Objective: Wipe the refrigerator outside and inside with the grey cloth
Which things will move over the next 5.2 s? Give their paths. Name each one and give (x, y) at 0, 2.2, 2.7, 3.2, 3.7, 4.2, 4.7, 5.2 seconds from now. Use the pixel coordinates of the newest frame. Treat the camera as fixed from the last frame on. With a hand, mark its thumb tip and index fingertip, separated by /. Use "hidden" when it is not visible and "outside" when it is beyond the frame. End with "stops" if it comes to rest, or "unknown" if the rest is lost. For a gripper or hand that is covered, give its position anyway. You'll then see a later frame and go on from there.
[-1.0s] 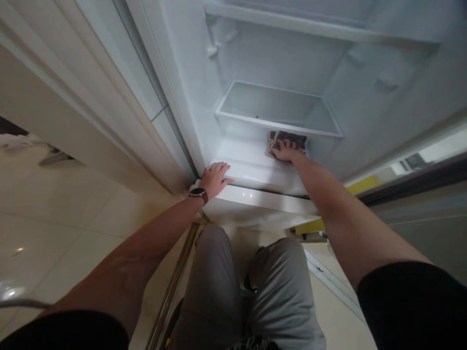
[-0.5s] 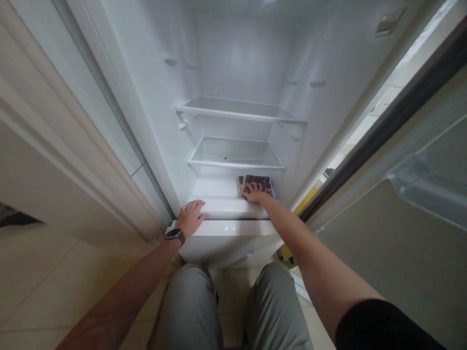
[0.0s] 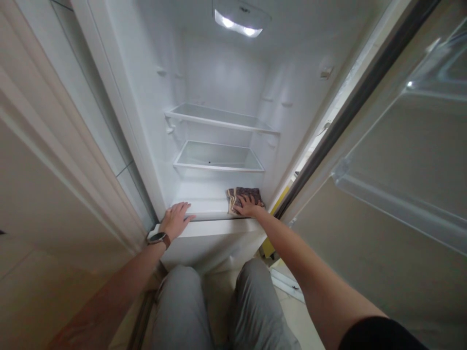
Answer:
folded grey patterned cloth: (245, 200) hidden (240, 185) (238, 192) (225, 198) (214, 200) stops

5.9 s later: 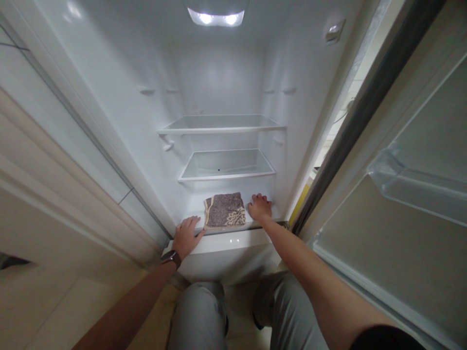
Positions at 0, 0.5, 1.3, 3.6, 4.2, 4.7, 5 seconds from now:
folded grey patterned cloth: (225, 211) (224, 209) (202, 209) (205, 187) (204, 198) (206, 207) (207, 212)
left hand: (201, 230)/(200, 220) (239, 209)/(236, 201) (220, 210)/(214, 197) (219, 187)/(212, 184) (217, 198)/(212, 189) unknown

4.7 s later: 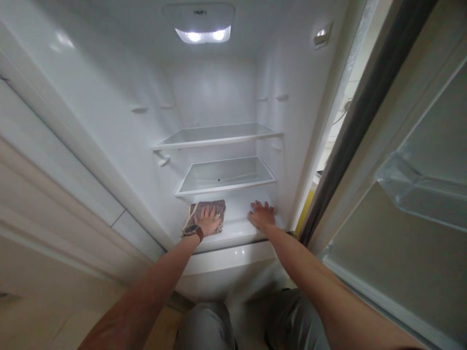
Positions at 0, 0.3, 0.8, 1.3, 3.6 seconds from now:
folded grey patterned cloth: (207, 219) (208, 225) (210, 229) (212, 225) (215, 193)

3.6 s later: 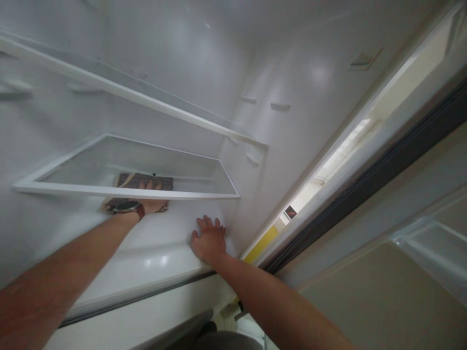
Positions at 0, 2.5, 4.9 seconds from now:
right hand: (193, 233)/(197, 220) outside/(103, 341) outside/(117, 332)

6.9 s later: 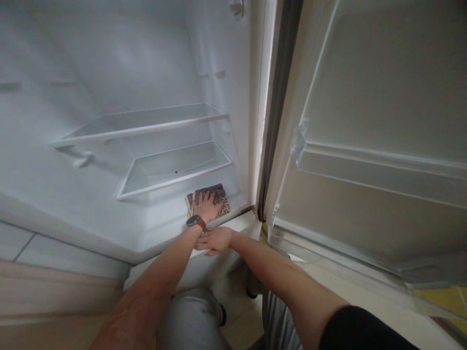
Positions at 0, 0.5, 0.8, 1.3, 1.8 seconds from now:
folded grey patterned cloth: (207, 203) (205, 196) (204, 191) (204, 192) (205, 186)
left hand: (223, 200)/(215, 192) (221, 192)/(211, 185) (220, 187)/(210, 181) (220, 187)/(210, 181) (219, 180)/(209, 176)

